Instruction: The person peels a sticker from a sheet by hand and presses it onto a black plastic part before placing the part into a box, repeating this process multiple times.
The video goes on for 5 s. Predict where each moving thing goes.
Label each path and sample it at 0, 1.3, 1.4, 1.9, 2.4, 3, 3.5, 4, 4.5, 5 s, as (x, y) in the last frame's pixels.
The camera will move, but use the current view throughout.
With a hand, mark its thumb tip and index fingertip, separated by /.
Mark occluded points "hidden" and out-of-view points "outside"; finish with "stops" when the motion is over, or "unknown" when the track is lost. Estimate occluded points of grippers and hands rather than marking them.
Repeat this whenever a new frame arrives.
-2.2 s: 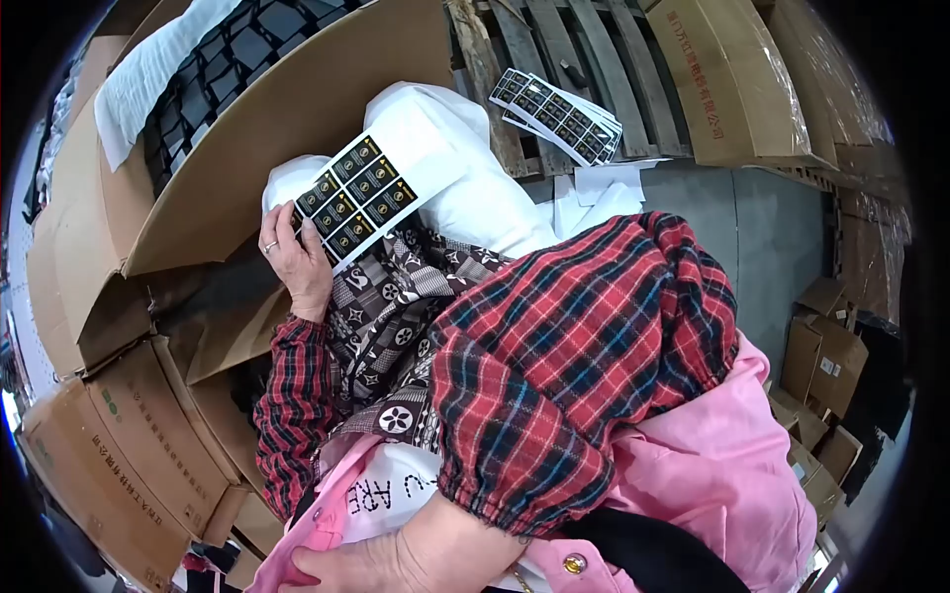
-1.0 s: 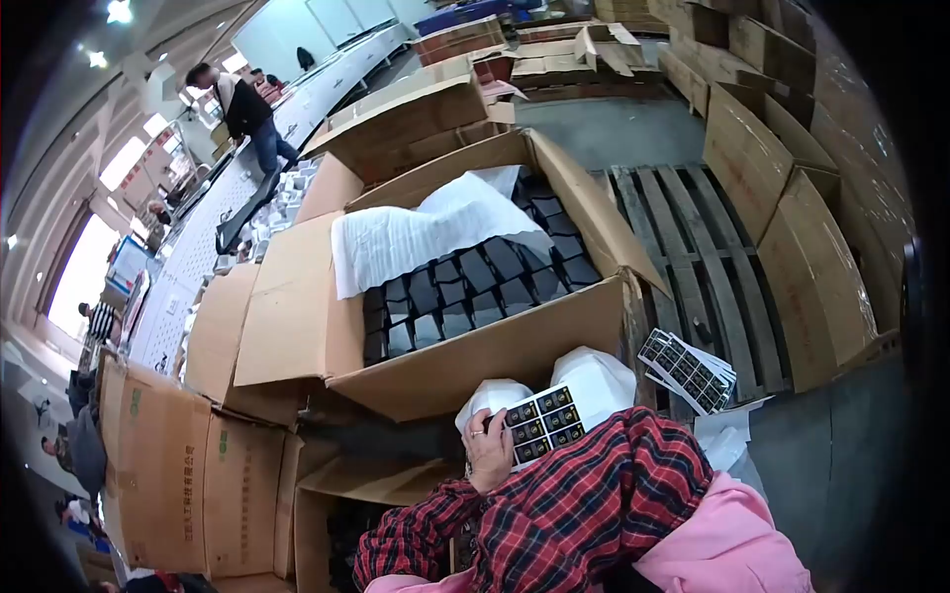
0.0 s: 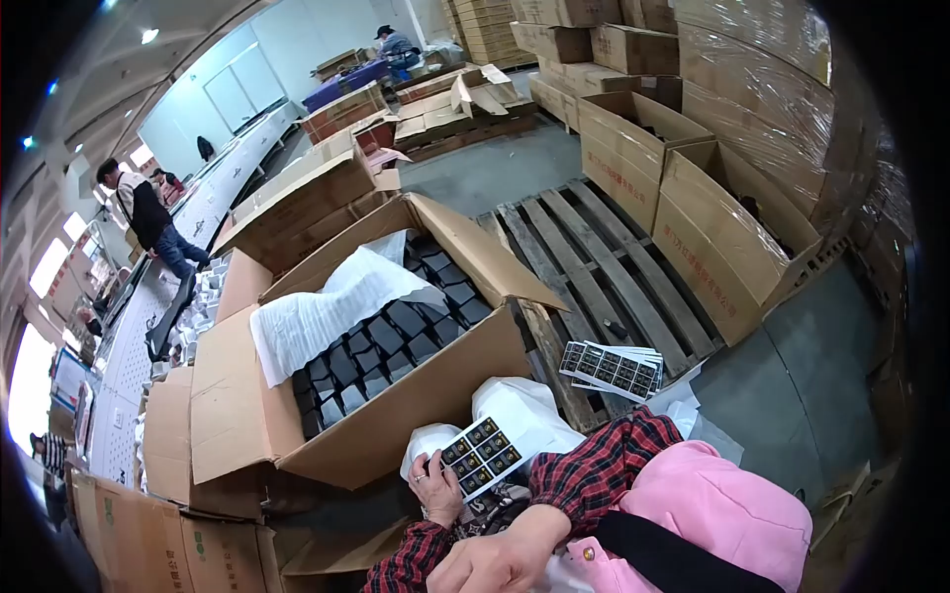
black warning sticker: (505, 461) (512, 460) (508, 452) (494, 442) (500, 450) (503, 446) (430, 433) (404, 440) (375, 426) (394, 440)
black warning sticker: (493, 446) (506, 441) (499, 435) (476, 435) (486, 441) (494, 449) stops
left hand: (450, 471)/(439, 454) (459, 472)/(437, 455) (456, 468)/(438, 455) (435, 471)/(435, 466) (507, 461)/(501, 449) (504, 465)/(501, 450) (429, 444)/(425, 437) (424, 457)/(402, 440) (400, 448)/(377, 429) (419, 461)/(393, 442)
right hand: outside outside outside (521, 434)/(511, 435) (515, 447)/(508, 457) (514, 439)/(504, 451) (442, 389)/(437, 372) (404, 337)/(405, 316) (399, 348)/(398, 344) (446, 361)/(437, 343)

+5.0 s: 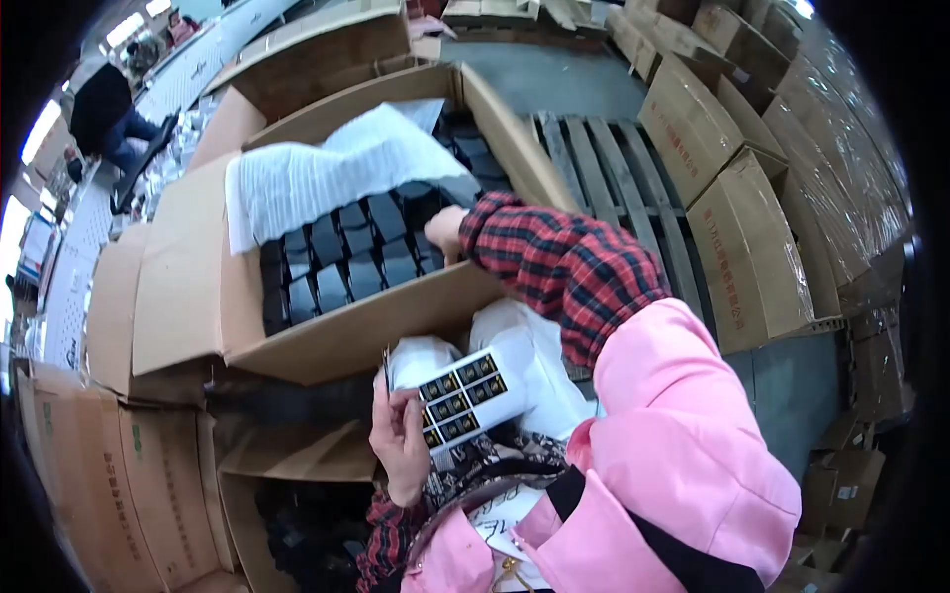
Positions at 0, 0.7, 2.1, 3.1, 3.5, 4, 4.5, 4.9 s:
black warning sticker: (386, 368) (397, 367) (486, 398) (485, 395) (481, 397) (484, 416) (339, 492) hidden
black plastic part: hidden hidden (479, 401) (479, 398) (476, 399) (479, 418) (337, 497) hidden
left hand: (414, 402)/(385, 370) (420, 405)/(393, 374) (464, 406)/(465, 394) (473, 396)/(470, 392) (476, 400)/(474, 395) (445, 412)/(434, 398) (337, 497)/(333, 497) (499, 396)/(496, 379)
right hand: (451, 263)/(445, 239) (457, 243)/(425, 230) (492, 421)/(475, 384) (491, 419)/(473, 385) (487, 405)/(475, 388) (501, 394)/(486, 394) (538, 424)/(527, 428) (515, 390)/(497, 391)

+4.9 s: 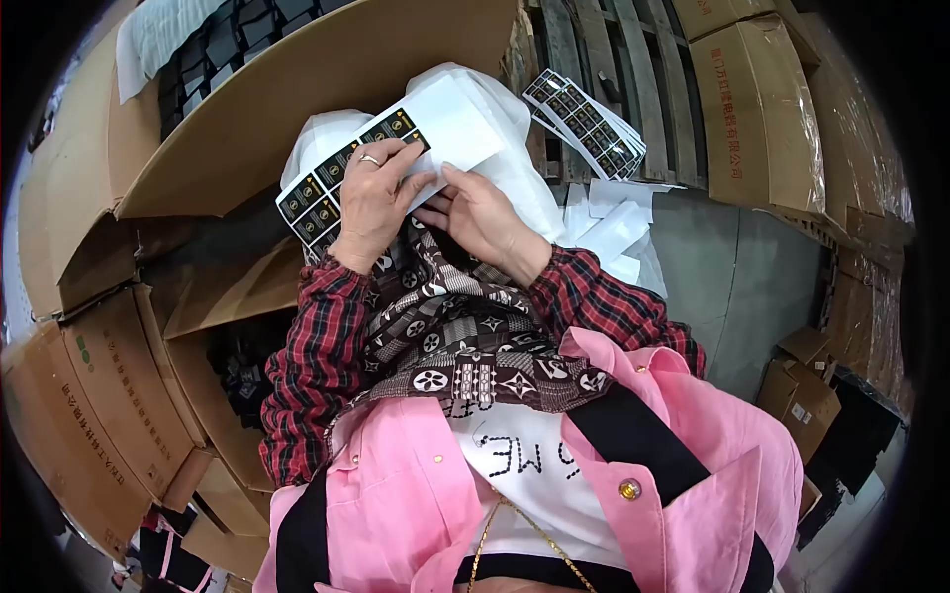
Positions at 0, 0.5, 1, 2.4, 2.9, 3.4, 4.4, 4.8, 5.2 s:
white sheet of warning stickers: (398, 156) (398, 163) (380, 134) (380, 134) (380, 134) (380, 134) (380, 134) (380, 134) (389, 182)
black warning sticker: (411, 145) (409, 152) (418, 177) (253, 140) (371, 175) (372, 172) (364, 189) (328, 238) hidden
black plastic part: hidden hidden hidden (312, 172) (366, 180) (367, 180) (358, 192) (326, 252) hidden
left hand: (421, 174)/(417, 150) (410, 164)/(408, 158) (401, 203)/(412, 183) (279, 166)/(264, 138) (337, 184)/(339, 172) (341, 179)/(344, 169) (311, 197)/(297, 195) (280, 270)/(287, 265) (332, 255)/(321, 240)
right hand: (446, 168)/(422, 170) (431, 190)/(427, 203) (438, 163)/(409, 171) (343, 166)/(326, 140) (378, 214)/(358, 164) unknown

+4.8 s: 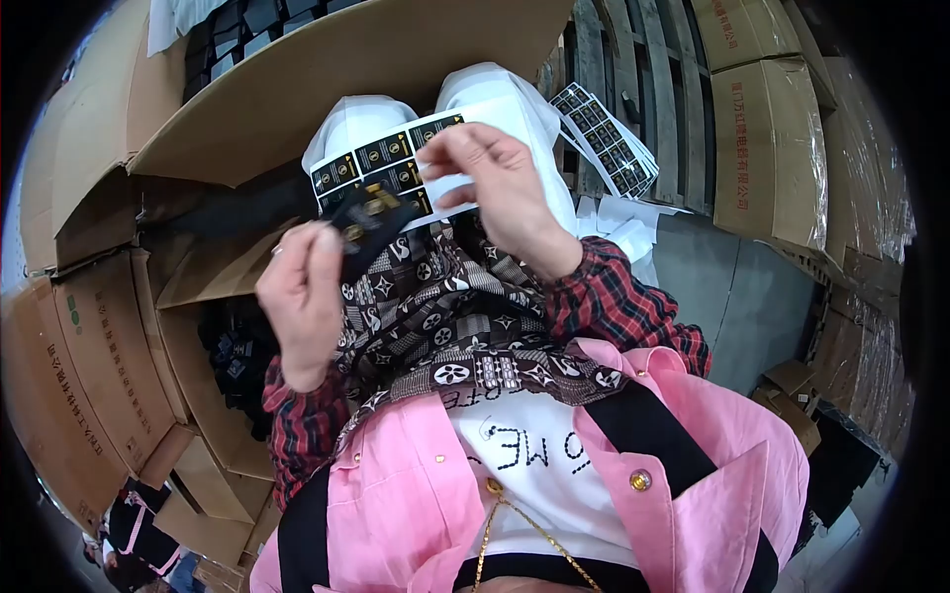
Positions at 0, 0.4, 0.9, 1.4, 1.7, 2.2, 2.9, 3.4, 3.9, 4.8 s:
white sheet of warning stickers: (419, 166) (427, 171) (427, 156) (438, 127) stops
black warning sticker: hidden (401, 209) (383, 191) (396, 182) (301, 125) (218, 121) (326, 106) (422, 164) stops
black plastic part: hidden hidden hidden hidden hidden hidden (398, 151) (421, 167) stops
left hand: (314, 242)/(319, 239) (360, 236)/(351, 219) (368, 193)/(371, 183) (379, 192)/(365, 156) (295, 144)/(285, 134) (264, 169)/(217, 140) (369, 182)/(302, 124) (394, 159)/(394, 153) stops
right hand: (454, 148)/(437, 161) (437, 215)/(423, 214) (435, 203)/(421, 218) (424, 182)/(409, 177) (363, 19)/outside outside (415, 166)/(401, 133) (422, 205)/(404, 155) (422, 207)/(403, 163) (420, 206)/(404, 165)

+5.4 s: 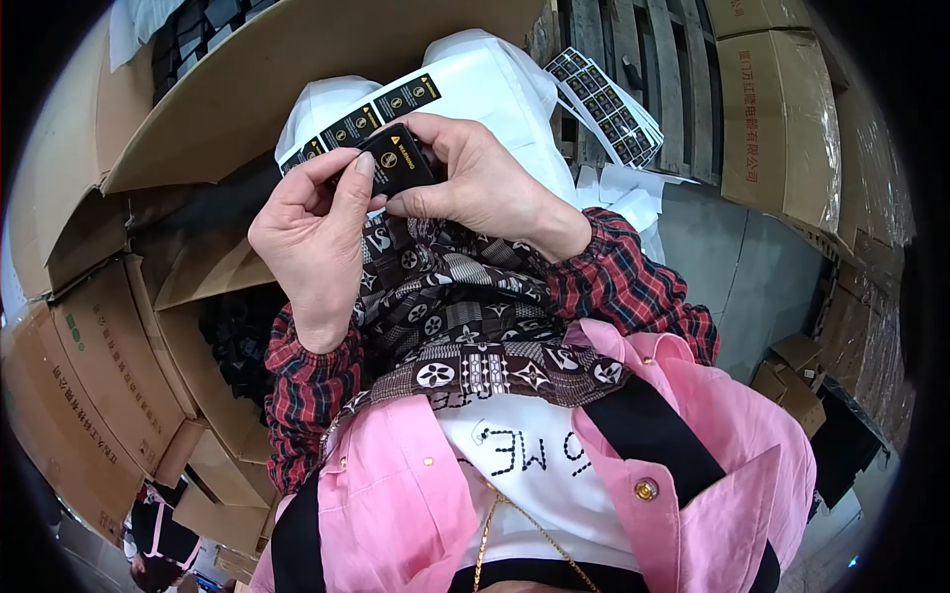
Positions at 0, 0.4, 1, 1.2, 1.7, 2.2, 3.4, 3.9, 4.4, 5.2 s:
white sheet of warning stickers: (413, 108) (413, 108) (413, 108) (413, 108) (413, 108) (396, 135) (423, 108) stops
black warning sticker: (390, 160) (388, 154) (382, 188) (388, 202) (329, 253) hidden hidden hidden hidden hidden
black plastic part: (386, 165) (382, 160) (378, 194) (385, 209) (331, 268) hidden hidden hidden hidden hidden
black warning sticker: (366, 157) (366, 157) (366, 157) (366, 157) (366, 157) (368, 148) (290, 126) (210, 106) (252, 96) (372, 171)
black plastic part: hidden hidden hidden hidden hidden hidden outside outside (302, 177) (364, 187)
left hand: (366, 162)/(361, 151) (372, 162)/(363, 150) (322, 199)/(327, 166) (331, 220)/(347, 198) (289, 291)/(293, 279) (365, 181)/(355, 160) (261, 150)/(263, 141) (246, 161)/(203, 131) (316, 169)/(241, 120) (327, 189)/(327, 171)
right hand: (389, 207)/(366, 158) (388, 172)/(368, 154) (415, 145)/(385, 150) (382, 220)/(373, 167) (430, 169)/(402, 187) (402, 165)/(391, 158) (319, 75)/(324, 37) outside (340, 195)/(322, 142) (379, 225)/(349, 164)

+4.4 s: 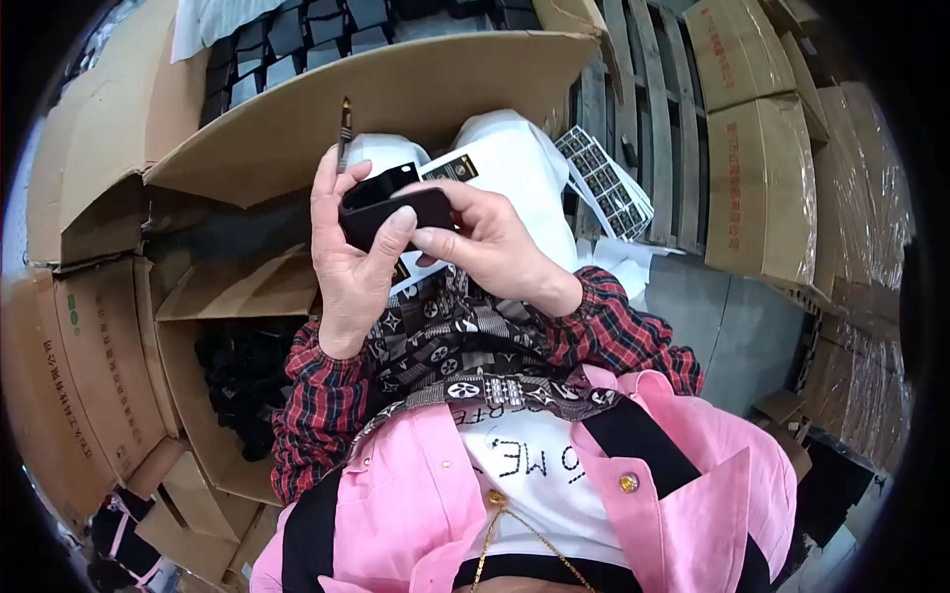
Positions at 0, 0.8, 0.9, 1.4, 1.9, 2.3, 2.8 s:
black warning sticker: (344, 133) (437, 223) (436, 222) (434, 222) (435, 220) (429, 225) (431, 258)
black plastic part: (395, 212) (442, 230) (442, 229) (438, 229) (438, 227) (431, 230) (429, 267)
left hand: (399, 209)/(333, 152) (406, 228)/(403, 213) (407, 227)/(402, 214) (403, 227)/(400, 213) (405, 225)/(400, 214) (410, 228)/(401, 217) (378, 255)/(383, 234)
right hand: (415, 234)/(400, 188) (436, 266)/(418, 211) (435, 265)/(417, 211) (434, 263)/(416, 209) (433, 264)/(414, 210) (430, 240)/(416, 215) (455, 236)/(436, 228)

